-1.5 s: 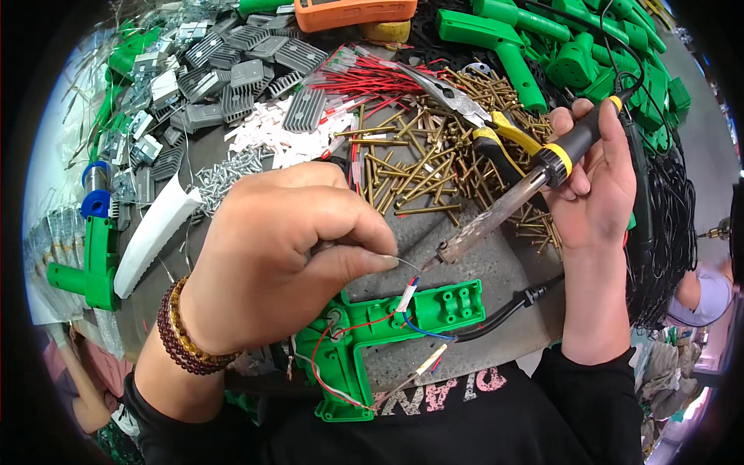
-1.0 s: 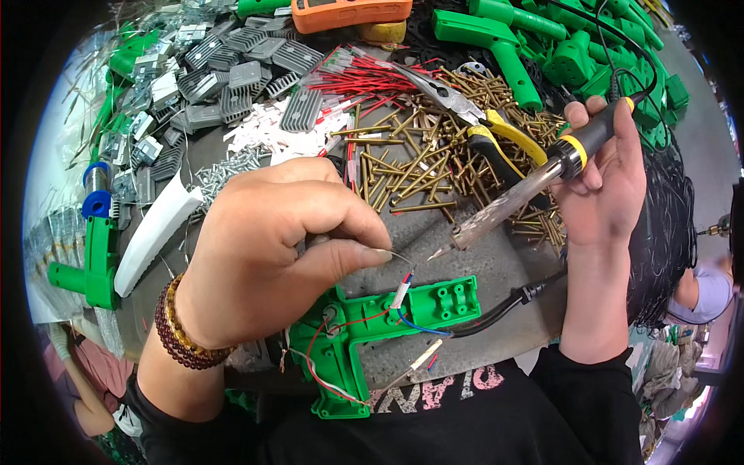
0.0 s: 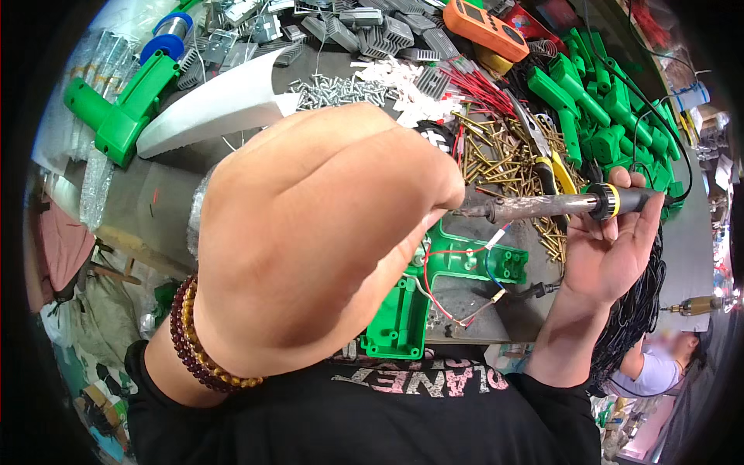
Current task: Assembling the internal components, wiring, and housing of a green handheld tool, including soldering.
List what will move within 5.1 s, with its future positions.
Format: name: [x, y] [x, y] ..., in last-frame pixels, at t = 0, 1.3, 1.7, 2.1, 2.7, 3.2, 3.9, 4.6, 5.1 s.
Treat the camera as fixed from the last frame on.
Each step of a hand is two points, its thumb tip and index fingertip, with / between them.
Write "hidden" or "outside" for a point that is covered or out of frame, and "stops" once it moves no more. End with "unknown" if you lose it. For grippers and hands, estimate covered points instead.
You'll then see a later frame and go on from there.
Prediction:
black and yellow soldering iron: [587, 203] [573, 245] [568, 245] [567, 244] [566, 248] [642, 214] [560, 51] stops
blue solder spool: [170, 37] [170, 37] [170, 37] [170, 37] [170, 37] [170, 37] [174, 41] hidden [138, 14]
thin silver solder wire: hidden [433, 328] [436, 326] [438, 326] [436, 326] hidden hidden [323, 54] [437, 45]
left hand: [398, 207]/[425, 196] [387, 317]/[402, 344] [390, 311]/[405, 338] [391, 307]/[406, 333] [402, 309]/[404, 333] [401, 244]/[421, 228] [158, 44]/[164, 21] unknown
right hand: [660, 202]/[641, 172] [645, 189]/[621, 174] [642, 186]/[615, 172] [640, 184]/[613, 168] [640, 187]/[615, 173] [702, 226]/[687, 189] [523, 127]/[527, 138] [361, 8]/[347, 1] [688, 136]/[692, 125]

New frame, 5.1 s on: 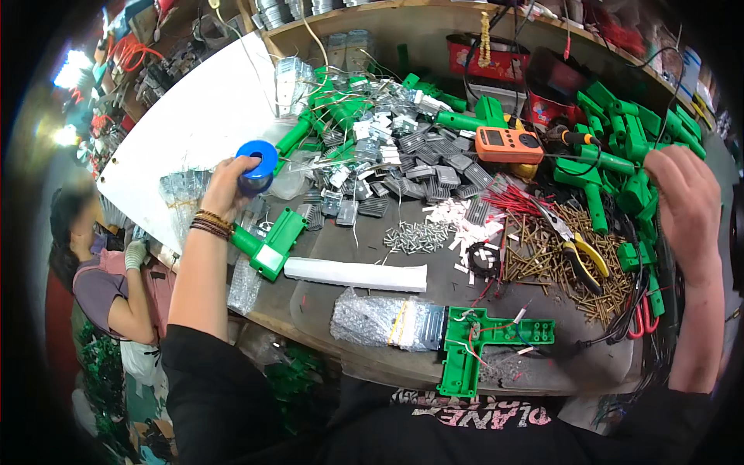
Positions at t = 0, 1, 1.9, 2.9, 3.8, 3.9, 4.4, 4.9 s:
blue solder spool: [256, 166] [276, 200] stops
thin silver solder wire: [472, 186] [636, 158] [508, 182] stops
thin wire with white insulating sleeve: [524, 350] [524, 350] [533, 347] [509, 348] [495, 355] [496, 352] [502, 351] [506, 349]
left hand: [254, 163]/[256, 165] [397, 164]/[402, 165] [462, 370]/[467, 364] [469, 368]/[473, 358] [470, 363]/[472, 354] stops
right hand: [659, 171]/[656, 163] [665, 176]/[667, 170] [534, 355]/[539, 348] [501, 357]/[506, 344] stops

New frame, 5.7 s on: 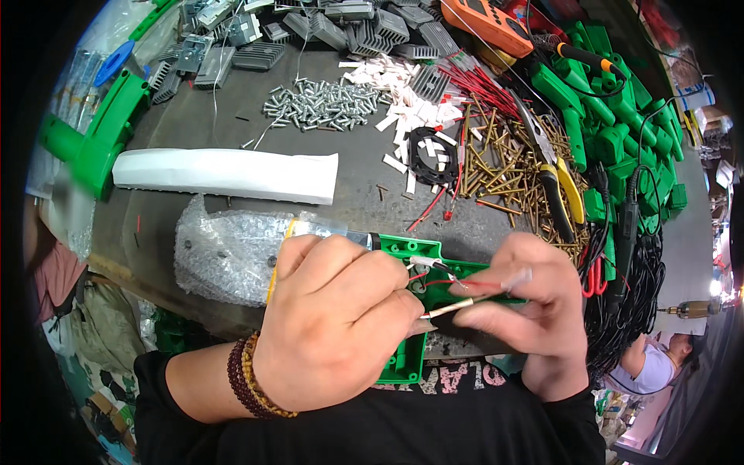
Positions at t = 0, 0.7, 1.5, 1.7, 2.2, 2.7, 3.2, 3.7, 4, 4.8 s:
open green tool housing with wiring and wrapped blade: [423, 277] [414, 281] [413, 271] [403, 266] [417, 285] [410, 285] [395, 280] [394, 251] stops
gray finned heat sink: hidden hidden hidden hidden hidden [301, 48] [344, 372] [350, 350] [355, 357] hidden
thin wire with white insulating sleeve: [449, 308] [430, 287] [430, 276] [429, 273] [429, 266] stops
left hand: [399, 328]/[404, 310] [385, 306]/[374, 296] [344, 328]/[371, 284] [343, 327]/[365, 286] [350, 70]/[352, 41] [309, 79]/[254, 73] [363, 402]/[355, 334] [360, 391]/[346, 308] [369, 397]/[345, 314] [415, 372]/[453, 311]
right hand: [454, 323]/[464, 299] [474, 319]/[490, 296] [401, 320]/[400, 303] [394, 329]/[393, 316] [430, 360]/[421, 358] [410, 394]/[403, 379] [408, 379]/[398, 371] [411, 360]/[403, 357] [415, 366]/[402, 361] [404, 358]/[394, 351]

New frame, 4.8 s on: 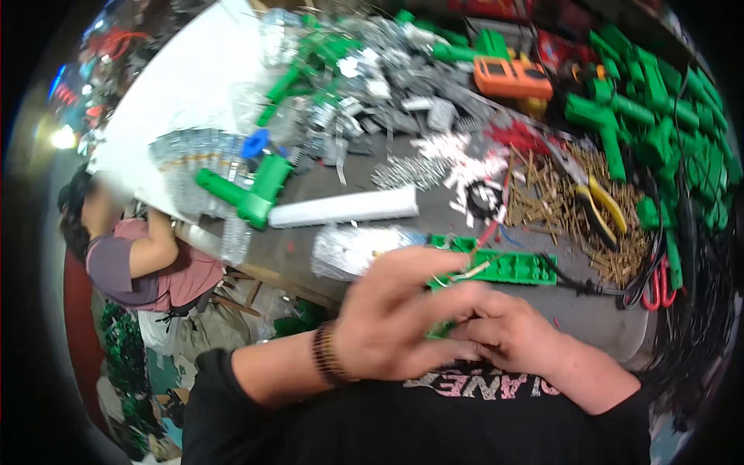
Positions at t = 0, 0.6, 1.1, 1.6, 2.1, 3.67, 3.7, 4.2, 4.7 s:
open green tool housing with wiring and wrapped blade: [459, 265] [496, 266] [460, 275] [464, 265] [464, 265] [482, 289] stops
small silver component with wire leads: hidden hidden [321, 113] [338, 221] hidden hidden hidden hidden hidden
left hand: [462, 344]/[474, 285] [517, 349]/[536, 254] [334, 133]/[327, 127] [309, 195]/[310, 192] [392, 355]/[402, 349] [415, 309]/[417, 248] [415, 309]/[416, 249] [417, 310]/[405, 258] [415, 311]/[405, 265]
right hand: [465, 345]/[455, 335] [476, 338]/[457, 326] [461, 350]/[453, 332] [440, 308]/[440, 197] [476, 344]/[476, 330] [566, 327]/[535, 304] [566, 325]/[533, 302] [560, 351]/[525, 316] [560, 341]/[529, 312]

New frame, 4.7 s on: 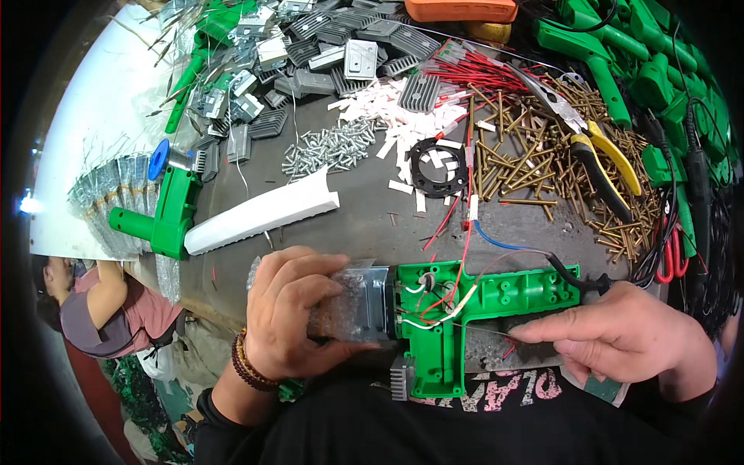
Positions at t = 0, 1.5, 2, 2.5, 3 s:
left hand: [370, 334]/[338, 288] [368, 338]/[324, 320] [378, 346]/[347, 318] [401, 314]/[418, 298] [428, 389]/[413, 358]
right hand: [564, 365]/[521, 336] [509, 372]/[451, 305] [492, 358]/[450, 303] [468, 416]/[447, 362] [480, 430]/[505, 383]

